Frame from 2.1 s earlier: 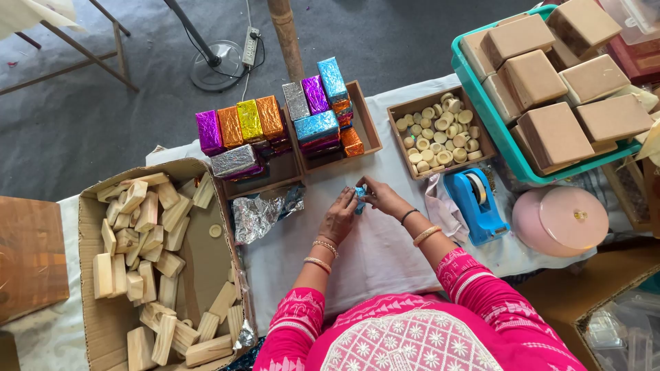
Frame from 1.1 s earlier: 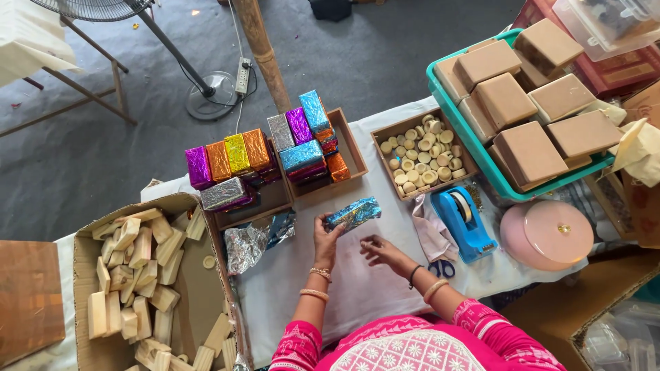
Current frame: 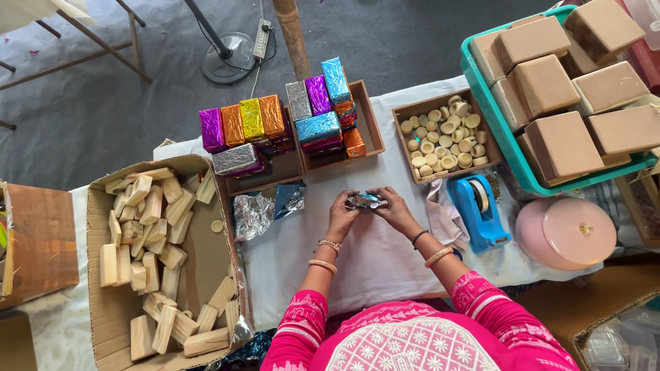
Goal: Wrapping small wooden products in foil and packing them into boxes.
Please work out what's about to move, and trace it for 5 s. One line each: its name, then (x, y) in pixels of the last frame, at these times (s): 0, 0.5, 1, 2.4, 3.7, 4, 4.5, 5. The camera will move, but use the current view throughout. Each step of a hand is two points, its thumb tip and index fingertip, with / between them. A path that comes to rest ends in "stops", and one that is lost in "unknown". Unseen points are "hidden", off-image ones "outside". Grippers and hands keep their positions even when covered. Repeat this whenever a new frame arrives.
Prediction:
left hand: (364, 209)/(359, 192) (365, 206)/(361, 194) (365, 205)/(360, 196) (366, 212)/(354, 196) (360, 209)/(353, 206) (363, 205)/(360, 204) (368, 214)/(369, 205) (366, 216)/(368, 205)
right hand: (369, 208)/(367, 191) (376, 193)/(380, 184) (383, 188)/(390, 179) (369, 204)/(372, 188) (370, 205)/(368, 194) (369, 204)/(367, 191) (373, 201)/(372, 191) (370, 196)/(366, 194)

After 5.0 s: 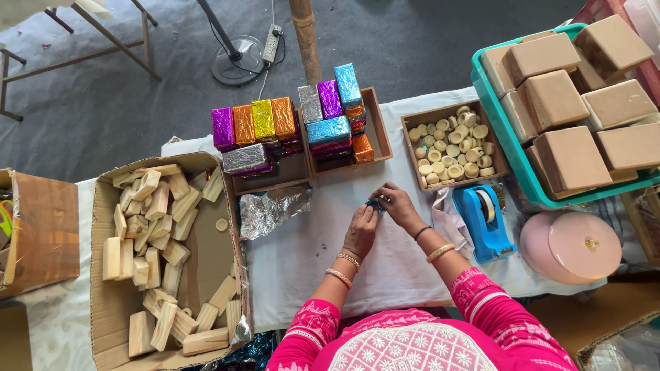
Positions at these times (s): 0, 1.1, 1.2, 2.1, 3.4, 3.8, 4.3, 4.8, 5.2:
left hand: (372, 219)/(375, 208) (367, 208)/(372, 199) (370, 207)/(373, 196) (373, 221)/(376, 207) (381, 214)/(376, 200) (378, 211)/(372, 197) (372, 209)/(365, 196) stops
right hand: (377, 200)/(373, 197) (383, 212)/(379, 197) (383, 212)/(380, 197) (384, 212)/(383, 207) (387, 210)/(386, 207) (469, 241)/(468, 231) (510, 248)/(509, 243) (507, 247)/(507, 246) (509, 256)/(516, 253)

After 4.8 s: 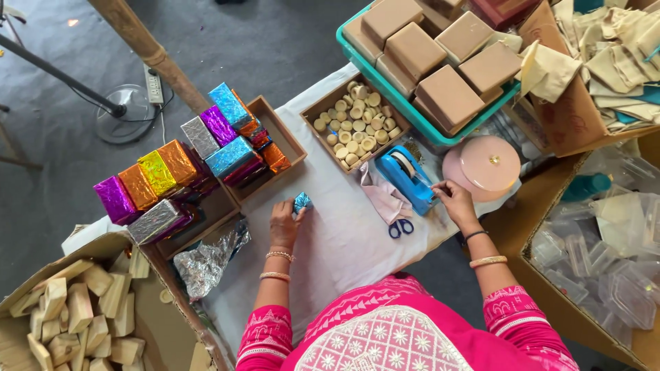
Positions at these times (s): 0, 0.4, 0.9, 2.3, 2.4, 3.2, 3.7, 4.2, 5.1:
blue foil-wrapped block: (302, 203) (302, 203) (302, 203) (299, 201) (298, 202) (301, 198) (307, 202) (314, 218) (310, 228)
piece of clear tape: (433, 191) (442, 193) (442, 202) (302, 201) hidden hidden hidden hidden hidden
left hand: (303, 208)/(294, 199) (304, 208)/(293, 199) (304, 209)/(294, 198) (302, 207)/(293, 195) (301, 208)/(293, 195) (304, 203)/(296, 198) (312, 208)/(298, 198) (297, 224)/(287, 216) (288, 222)/(283, 217)
right hand: (434, 189)/(434, 188) (439, 195)/(444, 190) (439, 203)/(440, 202) (303, 204)/(304, 196) (303, 205)/(303, 197) (305, 202)/(300, 192) (318, 194)/(318, 195) (327, 223)/(325, 205) (323, 220)/(316, 215)

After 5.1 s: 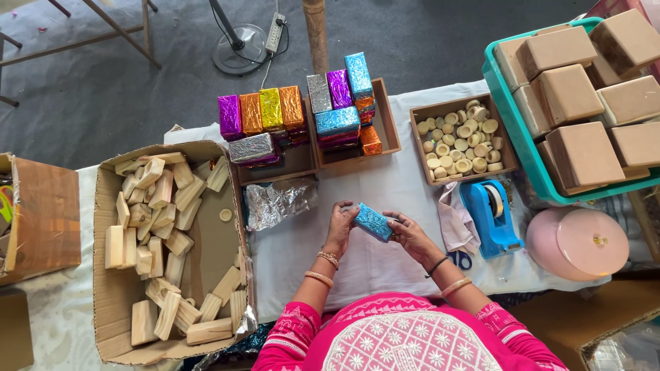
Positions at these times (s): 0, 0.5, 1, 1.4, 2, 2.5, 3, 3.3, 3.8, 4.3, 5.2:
blue foil-wrapped block: (373, 223) (355, 218) (313, 207) (270, 182) (287, 172) (353, 178) (378, 153) (376, 148) (375, 143) (378, 141) (375, 134)
left hand: (356, 208)/(352, 201) (355, 219)/(354, 212) (313, 210)/(307, 201) (271, 188)/(263, 185) (283, 175)/(275, 165) (348, 181)/(345, 173) (372, 151)/(370, 152) (374, 153)/(363, 150) (373, 155)/(361, 154) (373, 158)/(360, 155) (345, 288)/(336, 263)
right hand: (391, 221)/(383, 214) (387, 215)/(384, 207) (407, 235)/(406, 215) (411, 237)/(409, 216) (410, 238)/(408, 218) (408, 236)/(406, 217) (408, 235)/(407, 218) (409, 237)/(407, 219) (409, 237)/(408, 219) (410, 236)/(409, 219) (407, 226)/(404, 211)

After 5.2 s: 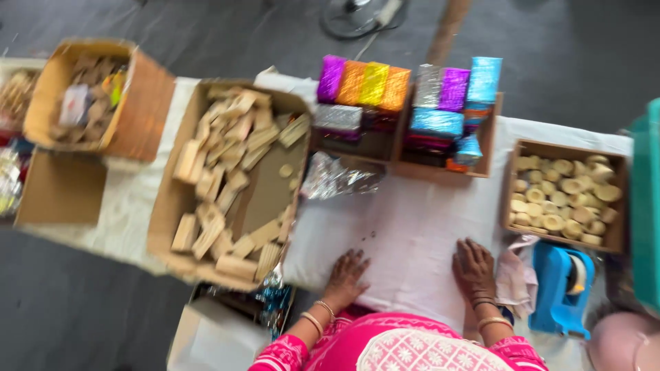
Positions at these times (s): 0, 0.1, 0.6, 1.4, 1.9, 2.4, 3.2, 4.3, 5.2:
wooden box with swivel lid: (236, 268) (236, 268) (236, 268) (242, 237) (240, 235) (348, 234) (407, 248) (416, 277) (407, 269)
pale pink cloth: (517, 280) (517, 280) (517, 280) (513, 263) (515, 262) (451, 250) (424, 260) (437, 237) (456, 299)
left hand: (367, 286)/(368, 259) (342, 278)/(344, 258) (255, 247)/(250, 243) (244, 237)/(238, 243) (239, 233)/(239, 228) (334, 237)/(341, 210) (407, 234)/(412, 226) (422, 249)/(433, 241) (412, 249)/(425, 240)
right hand: (455, 256)/(459, 240) (456, 252)/(460, 237) (456, 252)/(461, 235) (490, 278)/(496, 267) (511, 271)/(517, 260) (458, 254)/(453, 246) (415, 251)/(416, 236) (435, 248)/(436, 227) (452, 257)/(447, 262)

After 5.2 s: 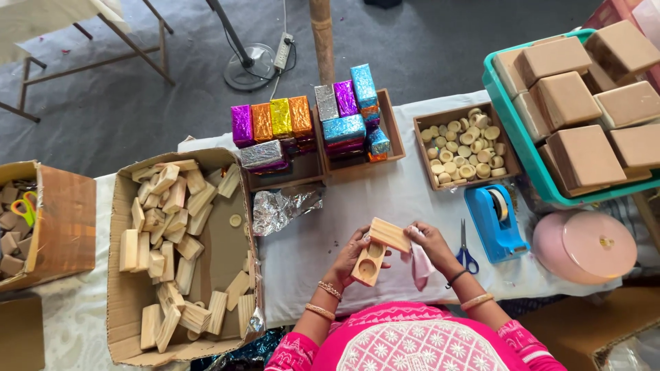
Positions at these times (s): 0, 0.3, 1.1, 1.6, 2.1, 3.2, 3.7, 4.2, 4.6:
wooden box with swivel lid: (372, 258) (378, 249) (393, 220) stops
pale pink cloth: (420, 263) (425, 251) (436, 263) hidden hidden (427, 263) (425, 276) (426, 281) (430, 283)
small round wooden cap: hidden hidden hidden hidden (437, 175) (389, 254) (379, 220) (387, 212) (432, 146)
left hand: (369, 237)/(377, 226) (370, 234)/(376, 227) (395, 215)/(393, 208) (435, 183)/(443, 178) (433, 186)/(442, 179) (390, 261)/(395, 249) (382, 220)/(376, 217) (391, 214)/(387, 212) (431, 157)/(439, 148)
right hand: (405, 231)/(404, 237) (423, 224)/(423, 226) (436, 271)/(431, 258) (436, 273)/(429, 260) (434, 272)/(429, 260) (398, 261)/(391, 252) (414, 255)/(414, 249) (418, 259)/(416, 249) (421, 260)/(419, 252)

